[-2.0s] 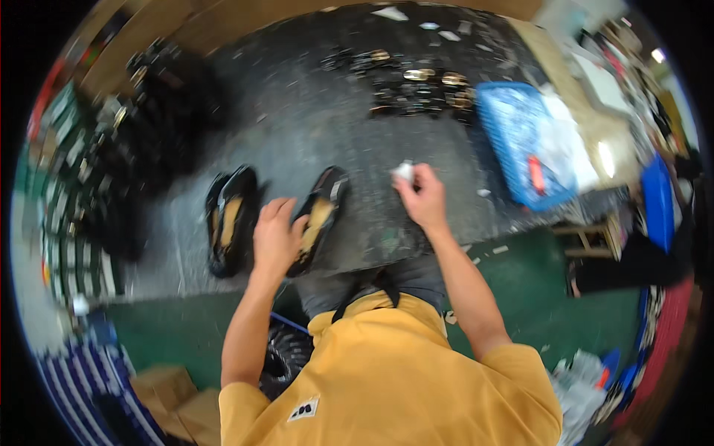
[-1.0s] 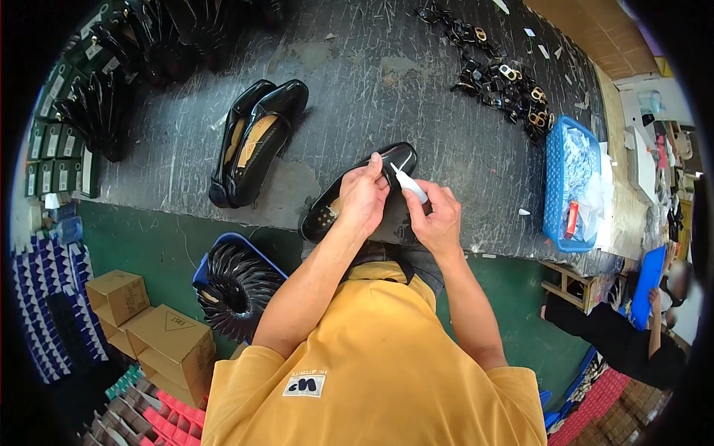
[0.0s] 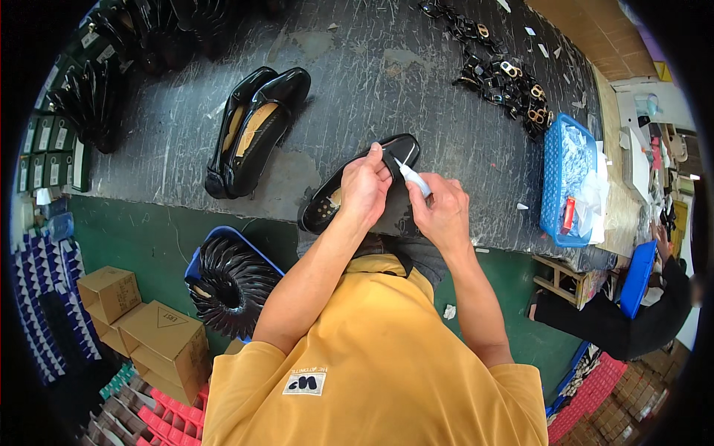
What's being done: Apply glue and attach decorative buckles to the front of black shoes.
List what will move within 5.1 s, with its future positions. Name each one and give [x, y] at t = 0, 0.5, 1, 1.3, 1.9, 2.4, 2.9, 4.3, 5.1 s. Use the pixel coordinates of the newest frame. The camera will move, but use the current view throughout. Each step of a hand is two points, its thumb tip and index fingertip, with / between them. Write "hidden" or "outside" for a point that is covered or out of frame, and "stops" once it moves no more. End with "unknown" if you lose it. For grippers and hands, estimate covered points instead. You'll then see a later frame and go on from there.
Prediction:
small white glue bottle: [413, 178] [436, 168] [454, 135] stops
glossy black loafer: [359, 183] [361, 180] [361, 177] [367, 178] [366, 180] [359, 184] [359, 184] [347, 176] [124, 111]
gold buckle on black strap: hidden hidden hidden [495, 117] [471, 170] [397, 150] [394, 155] [383, 157] [121, 91]
left hand: [373, 142]/[388, 148] [374, 139]/[388, 142] [365, 140]/[376, 146] [370, 141]/[382, 146] [375, 141]/[390, 145] [374, 141]/[389, 147] [376, 141]/[391, 149] [347, 219]/[336, 200] [139, 125]/[134, 121]
right hand: [411, 184]/[418, 180] [436, 171]/[434, 170] [492, 122]/[496, 109] [491, 125]/[491, 117] [469, 180]/[476, 174] [402, 163]/[409, 145] [401, 168]/[406, 152] [414, 155]/[430, 134] [430, 167]/[432, 162]

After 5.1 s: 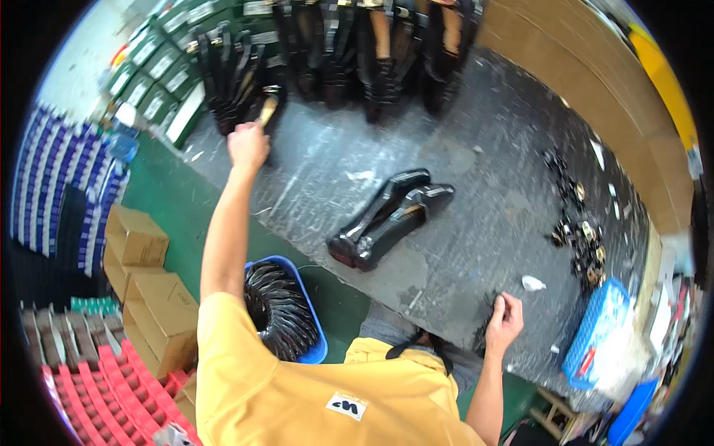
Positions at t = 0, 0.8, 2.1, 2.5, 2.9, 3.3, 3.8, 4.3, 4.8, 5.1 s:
small white glue bottle: [532, 283] [530, 281] [492, 300] [494, 307] [530, 287] [535, 279] stops
glossy black loafer: [399, 226] [458, 287] [447, 289] [447, 288] [449, 287] [443, 282] [444, 282] [444, 284] [446, 287] [449, 288]
gold buckle on black strap: hidden hidden hidden hidden hidden [574, 270] [527, 309] [526, 306] [488, 275] [485, 276]
left hand: [269, 133]/[265, 125] [456, 273]/[466, 261] [473, 266]/[476, 272] [470, 264]/[475, 269] [472, 264]/[473, 267] [460, 262]/[464, 263] [463, 261]/[466, 262] [464, 263]/[469, 264] [469, 264]/[476, 266] [468, 264]/[477, 268]
right hand: [501, 299]/[503, 295] [521, 281]/[528, 277] [488, 301]/[493, 297] [489, 308]/[495, 305] [520, 289]/[523, 284] [562, 273]/[569, 270] [530, 323]/[536, 317] [524, 314]/[531, 312] [488, 287]/[498, 276] [484, 287]/[493, 278]

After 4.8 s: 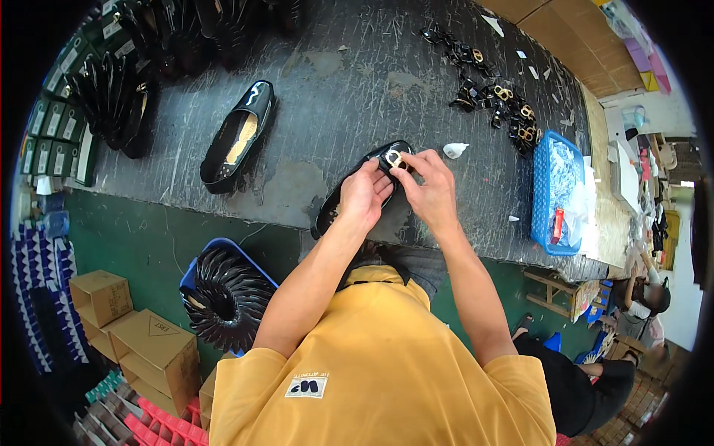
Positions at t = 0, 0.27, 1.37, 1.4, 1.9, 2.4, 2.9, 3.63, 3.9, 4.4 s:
glossy black loafer: [360, 190] [361, 189] [386, 203] [387, 203] [393, 201] [377, 196] [392, 211] [359, 189] [362, 189] [336, 163]
gold buckle on black strap: [394, 158] [387, 160] [420, 192] [420, 193] [431, 194] [415, 188] [417, 186] [385, 158] [387, 156] [359, 121]
left hand: [373, 157]/[384, 158] [372, 158]/[385, 159] [364, 168]/[365, 167] [363, 167]/[364, 166] [358, 160]/[360, 160] [355, 148]/[356, 151] [319, 202]/[312, 184] [292, 198]/[292, 163] [297, 195]/[294, 161] [316, 207]/[300, 197]
right hand: [399, 170]/[405, 156] [395, 173]/[401, 159] [365, 187]/[375, 163] [365, 186]/[376, 164] [372, 178]/[384, 166] [366, 166]/[378, 154] [384, 168]/[397, 153] [369, 164]/[373, 158] [373, 168]/[374, 163] [396, 200]/[397, 193]

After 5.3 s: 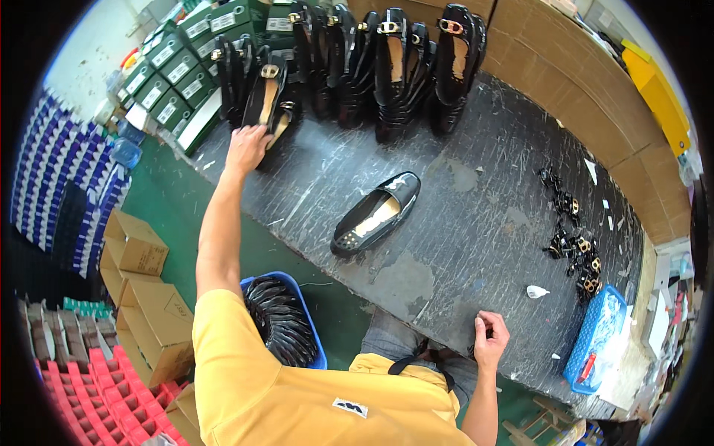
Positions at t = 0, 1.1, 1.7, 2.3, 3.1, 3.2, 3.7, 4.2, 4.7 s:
small white glue bottle: [537, 291] [523, 279] [527, 271] [534, 315] [504, 320] [502, 318] [504, 317] [505, 321] [521, 315]
glossy black loafer: [264, 103] hidden hidden hidden [294, 129] stops
glossy black loafer: [376, 214] [440, 281] [440, 262] [463, 290] [478, 310] stops
gold buckle on black strap: [269, 71] hidden hidden hidden [302, 96] stops
left hand: [273, 134]/[267, 133] [406, 262]/[411, 252] [442, 224]/[443, 228] [460, 251]/[464, 257] [482, 282]/[488, 287] stops
right hand: [480, 321]/[483, 315] [505, 276]/[524, 269] [511, 269]/[522, 269] [519, 309]/[526, 305] [495, 323]/[501, 320] [494, 321]/[500, 319] [498, 320]/[503, 319] [500, 323]/[504, 322] [513, 317]/[514, 312]

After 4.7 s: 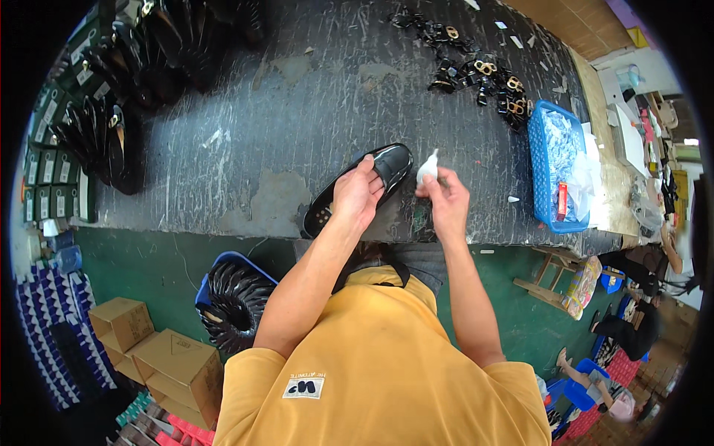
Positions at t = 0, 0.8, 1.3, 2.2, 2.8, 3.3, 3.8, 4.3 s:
small white glue bottle: [427, 169] [436, 137] stops
glossy black loafer: [357, 191] [348, 189] [348, 189] [355, 192] [357, 189] [350, 188] [342, 187] [340, 187]
gold buckle on black strap: hidden [479, 97] [463, 172] [389, 165] [384, 161] [395, 165] [385, 168] [380, 169]
left hand: [366, 155]/[378, 157] [358, 156]/[367, 158] [357, 156]/[366, 159] [367, 156]/[379, 157] [368, 155]/[382, 157] [372, 160]/[382, 161] [358, 157]/[362, 159] [356, 164]/[359, 165]
right hand: [423, 176]/[424, 171] [473, 105]/[480, 106] [460, 183]/[469, 173] [394, 176]/[400, 161] [392, 177]/[396, 161] [387, 182]/[389, 175] [374, 180]/[391, 155] [367, 180]/[378, 161]

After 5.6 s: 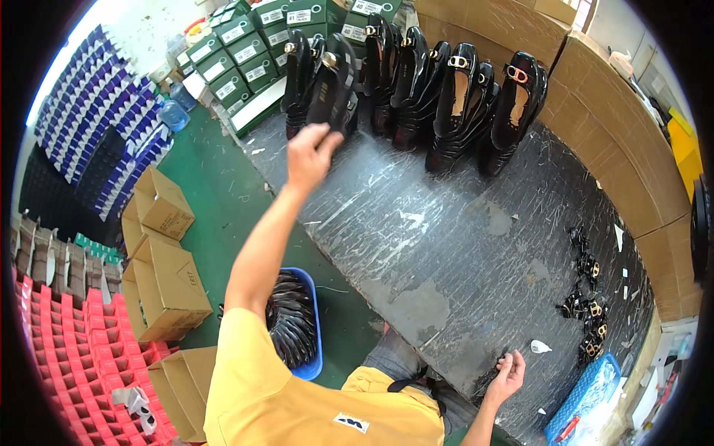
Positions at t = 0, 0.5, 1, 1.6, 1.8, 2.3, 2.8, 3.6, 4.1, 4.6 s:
glossy black loafer: [331, 89] [330, 114] [336, 124] stops
gold buckle on black strap: [330, 60] [340, 90] [347, 93] stops
blue plastic basin: [290, 326] [290, 326] [275, 335] [282, 323] stops
nested stack of black shoes: [287, 321] [287, 321] [287, 321] [287, 321] [287, 321] [233, 328] [213, 318] [357, 250] [424, 225] [442, 222]
left hand: [342, 144]/[334, 140] [317, 144]/[308, 129] [305, 385]/[295, 384] [298, 361]/[316, 371] [287, 359]/[312, 366] [271, 361]/[294, 360] [270, 359]/[268, 372] [296, 246]/[290, 210] [346, 183]/[330, 170] [346, 193]/[323, 174]
right hand: [510, 359]/[516, 351] [501, 353]/[505, 348] [508, 345]/[516, 337] [317, 296]/[317, 284] [277, 290]/[280, 283] [249, 320]/[255, 316] [240, 327]/[238, 323] [418, 276]/[425, 267] [475, 247]/[479, 242] [478, 257]/[482, 255]

